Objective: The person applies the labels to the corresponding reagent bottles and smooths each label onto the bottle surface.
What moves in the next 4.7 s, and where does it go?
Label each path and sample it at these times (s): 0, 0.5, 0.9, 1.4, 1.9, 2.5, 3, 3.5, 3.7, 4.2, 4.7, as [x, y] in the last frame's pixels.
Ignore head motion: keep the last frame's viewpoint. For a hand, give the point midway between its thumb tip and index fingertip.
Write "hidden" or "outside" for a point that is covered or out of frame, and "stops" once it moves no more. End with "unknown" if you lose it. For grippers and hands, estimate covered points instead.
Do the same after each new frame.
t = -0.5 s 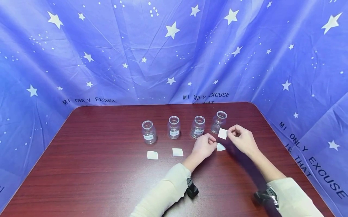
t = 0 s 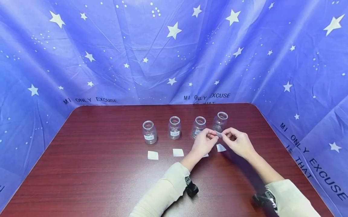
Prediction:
small white adhesive label: [219, 134] [217, 130] [218, 130] [220, 132] [224, 131] [225, 132] [225, 129] [225, 129] [223, 129] stops
left hand: [220, 137] [218, 133] [218, 133] [219, 134] [222, 133] [223, 132] [224, 129] [223, 129] [222, 129] [221, 128] [218, 124]
right hand: [226, 136] [223, 138] [224, 138] [231, 132] [232, 133] [234, 135] [232, 132] [231, 130] stops

